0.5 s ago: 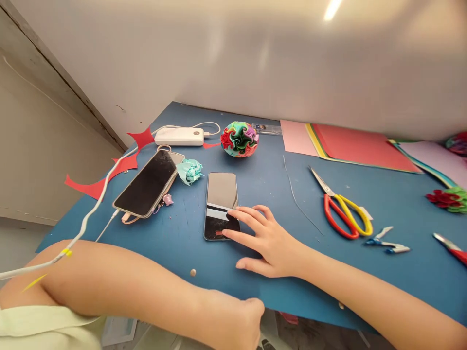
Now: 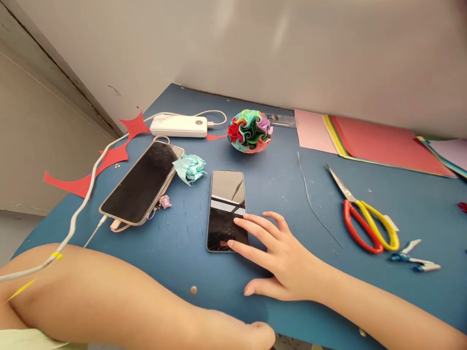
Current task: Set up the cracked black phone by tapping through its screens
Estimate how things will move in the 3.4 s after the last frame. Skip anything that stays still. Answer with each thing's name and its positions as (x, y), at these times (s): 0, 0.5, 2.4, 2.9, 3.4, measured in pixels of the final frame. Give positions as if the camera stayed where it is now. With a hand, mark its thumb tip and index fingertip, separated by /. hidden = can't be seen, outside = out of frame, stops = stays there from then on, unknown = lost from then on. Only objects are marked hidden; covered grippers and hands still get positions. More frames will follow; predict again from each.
right hand: (246, 294)/(231, 244) (251, 294)/(237, 243) (304, 162)/(310, 152) (305, 162)/(310, 153) unknown

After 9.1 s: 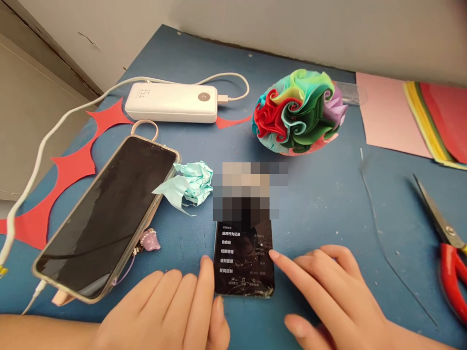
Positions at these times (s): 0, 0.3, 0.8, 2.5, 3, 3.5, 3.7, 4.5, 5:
cracked black phone: (244, 228) (244, 228) (244, 228) (244, 228) (244, 228) (244, 228) (244, 228) (235, 210) (246, 230)
left hand: (215, 293)/(212, 261) (216, 284)/(211, 261) (212, 283)/(201, 282) unknown
right hand: (294, 325)/(275, 267) outside/(255, 299) (285, 294)/(269, 256) (279, 306)/(273, 239) (268, 337)/(249, 249) (292, 334)/(274, 255) (281, 289)/(277, 234) (283, 281)/(277, 240) (287, 336)/(280, 287)

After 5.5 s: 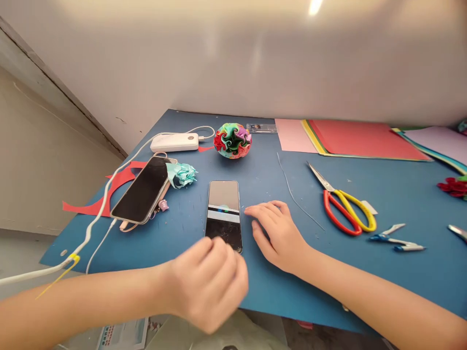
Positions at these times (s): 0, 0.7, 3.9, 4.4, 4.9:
left hand: (233, 275)/(238, 259) (212, 264)/(215, 270) unknown
right hand: (258, 224)/(246, 217) (261, 220)/(252, 223) (249, 258)/(236, 241) stops

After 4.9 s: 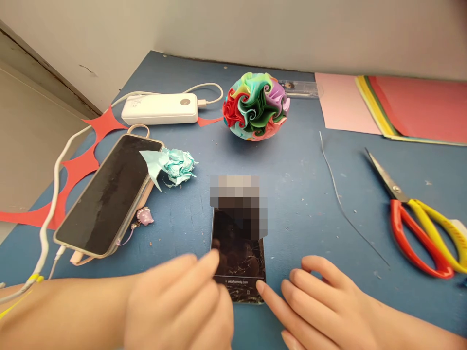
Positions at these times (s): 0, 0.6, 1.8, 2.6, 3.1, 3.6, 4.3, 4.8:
left hand: (206, 283)/(216, 292) (218, 221)/(216, 241) (196, 209)/(217, 183) (192, 208)/(212, 181) (201, 219)/(215, 183) (197, 219)/(215, 186) (195, 218)/(211, 184) (192, 219)/(211, 184)
right hand: (284, 328)/(259, 288) (285, 330)/(260, 290) (288, 336)/(261, 289) outside/(257, 294) outside/(221, 309) unknown

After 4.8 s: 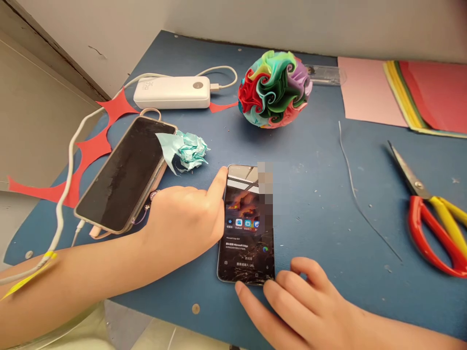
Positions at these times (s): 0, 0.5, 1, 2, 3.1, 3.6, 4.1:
left hand: (204, 203)/(224, 169) (204, 203)/(224, 169) (203, 201)/(223, 171) (224, 231)/(230, 227) (207, 248)/(210, 256) (243, 262)/(233, 241) (212, 249)/(218, 245)
right hand: (268, 326)/(241, 291) outside/(238, 280) (296, 306)/(269, 275) (292, 309)/(264, 275) (282, 291)/(257, 276) (283, 326)/(256, 270) (297, 318)/(271, 275)

